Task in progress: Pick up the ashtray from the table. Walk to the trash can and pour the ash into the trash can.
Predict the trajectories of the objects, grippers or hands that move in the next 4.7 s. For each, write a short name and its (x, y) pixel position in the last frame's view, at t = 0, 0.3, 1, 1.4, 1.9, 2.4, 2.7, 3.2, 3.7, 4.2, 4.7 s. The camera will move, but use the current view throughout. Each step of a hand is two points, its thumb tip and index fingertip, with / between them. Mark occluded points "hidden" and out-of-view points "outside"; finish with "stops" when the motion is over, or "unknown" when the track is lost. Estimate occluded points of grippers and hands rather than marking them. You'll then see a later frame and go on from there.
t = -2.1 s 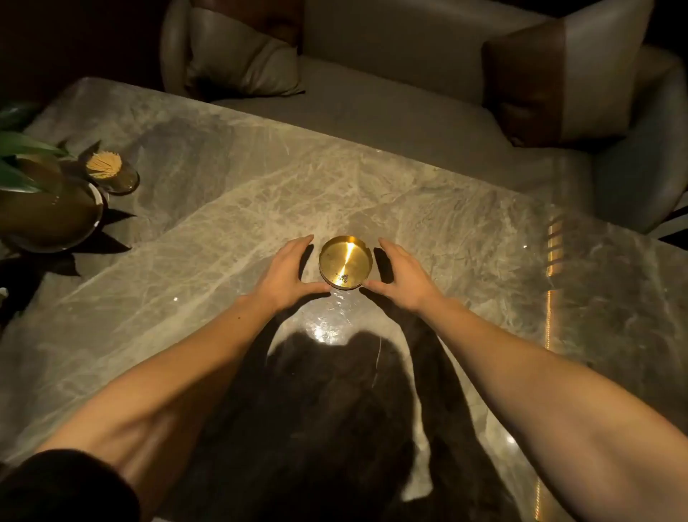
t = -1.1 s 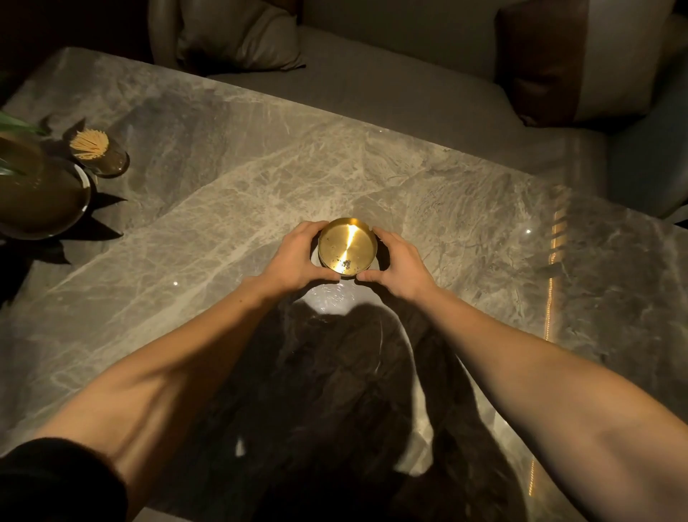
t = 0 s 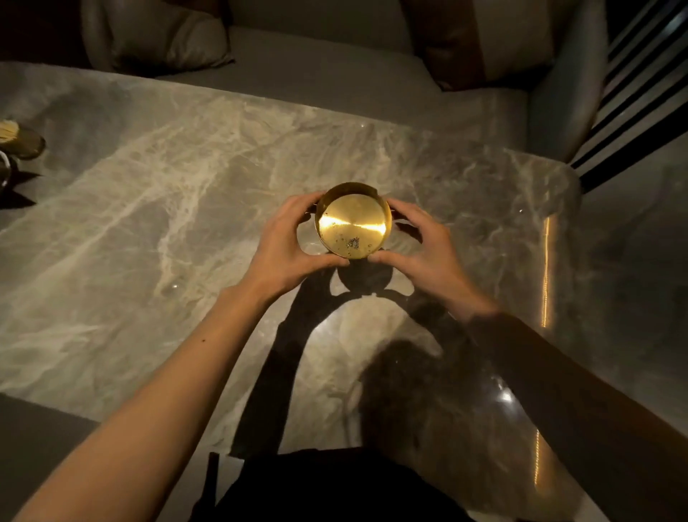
round gold metal ashtray: (353, 221) (418, 227) (481, 228) (616, 264) outside outside outside (669, 361) (586, 355) (539, 352) (525, 347)
left hand: (353, 263)/(333, 195) (415, 271)/(391, 200) (474, 272)/(462, 200) (621, 311)/(591, 237) outside/(669, 264) outside/(675, 286) outside/(675, 307) (667, 390)/(634, 346) (591, 373)/(565, 347) (539, 352)/(528, 350) (523, 343)/(510, 345)
right hand: (374, 260)/(387, 200) (434, 268)/(450, 205) (493, 274)/(524, 213) (631, 308)/(650, 248) outside outside outside outside/(677, 351) (598, 370)/(592, 351) (549, 357)/(542, 353) (534, 347)/(533, 348)

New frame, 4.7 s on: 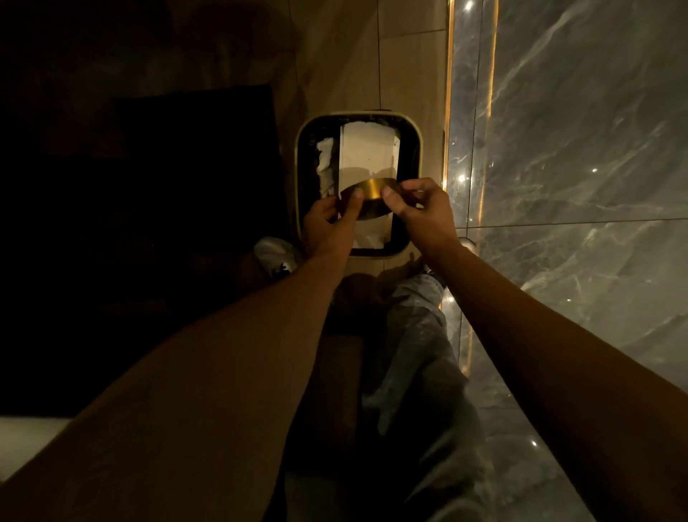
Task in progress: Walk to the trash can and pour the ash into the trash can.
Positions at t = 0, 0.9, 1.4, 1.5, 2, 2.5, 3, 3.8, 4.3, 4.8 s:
round gold metal ashtray: (373, 197) (378, 191) (381, 188) (380, 189) (379, 187) (381, 186) (376, 179) (381, 190) (376, 188) (373, 190)
left hand: (359, 192)/(347, 199) (385, 230)/(349, 162) (384, 223)/(355, 157) (387, 224)/(353, 158) (385, 227)/(358, 151) (386, 228)/(365, 150) (394, 220)/(368, 149) (391, 231)/(366, 167) (394, 227)/(366, 173) (396, 228)/(363, 171)
right hand: (387, 194)/(400, 188) (400, 208)/(407, 171) (391, 225)/(410, 160) (390, 227)/(407, 159) (394, 225)/(406, 156) (397, 225)/(406, 158) (388, 192)/(395, 137) (382, 205)/(378, 159) (380, 194)/(380, 150) (379, 201)/(370, 158)

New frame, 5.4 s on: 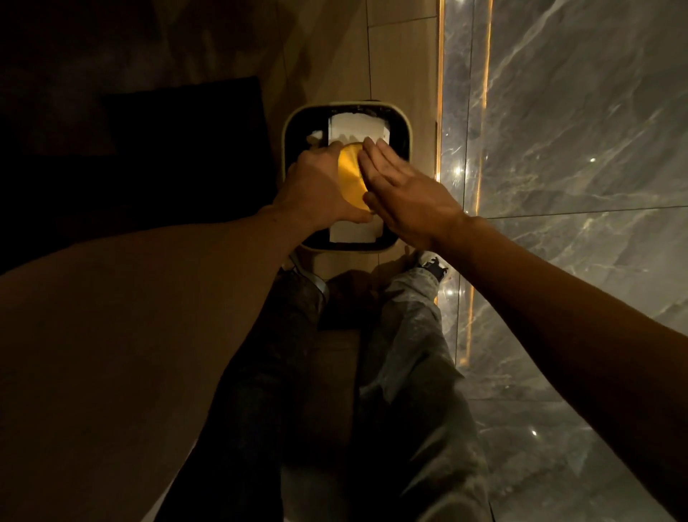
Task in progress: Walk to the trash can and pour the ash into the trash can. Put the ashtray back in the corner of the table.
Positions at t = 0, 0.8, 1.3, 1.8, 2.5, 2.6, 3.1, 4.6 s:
round gold metal ashtray: (363, 176) (382, 180) (390, 167) (458, 136) hidden hidden hidden hidden
left hand: (382, 215)/(350, 157) (400, 216)/(372, 175) (374, 117)/(365, 142) unknown
right hand: (367, 189)/(362, 145) (414, 179)/(410, 151) (447, 154)/(434, 147) (674, 115)/(627, 48) unknown

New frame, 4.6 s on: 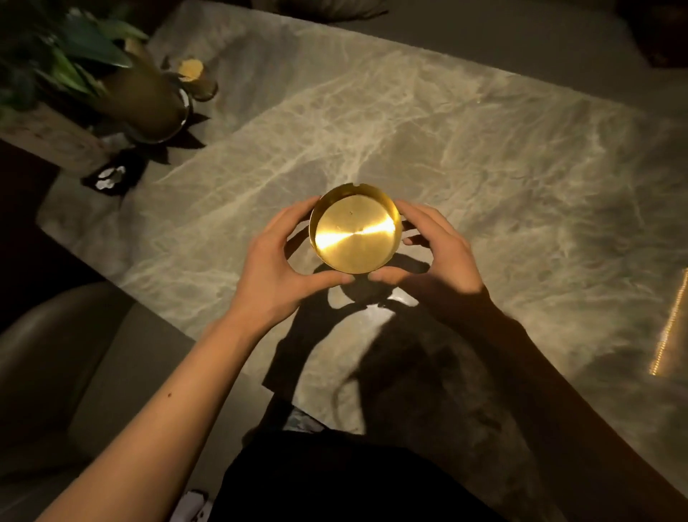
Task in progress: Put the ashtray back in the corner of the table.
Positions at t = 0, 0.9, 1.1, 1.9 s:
round gold metal ashtray: (355, 229) (71, 191) (63, 206) (80, 211)
left hand: (357, 277)/(326, 196) (75, 225)/(48, 182) (70, 237)/(39, 200) (96, 230)/(70, 217)
right hand: (370, 274)/(388, 203) (86, 218)/(88, 167) (81, 228)/(77, 183) (90, 224)/(89, 194)

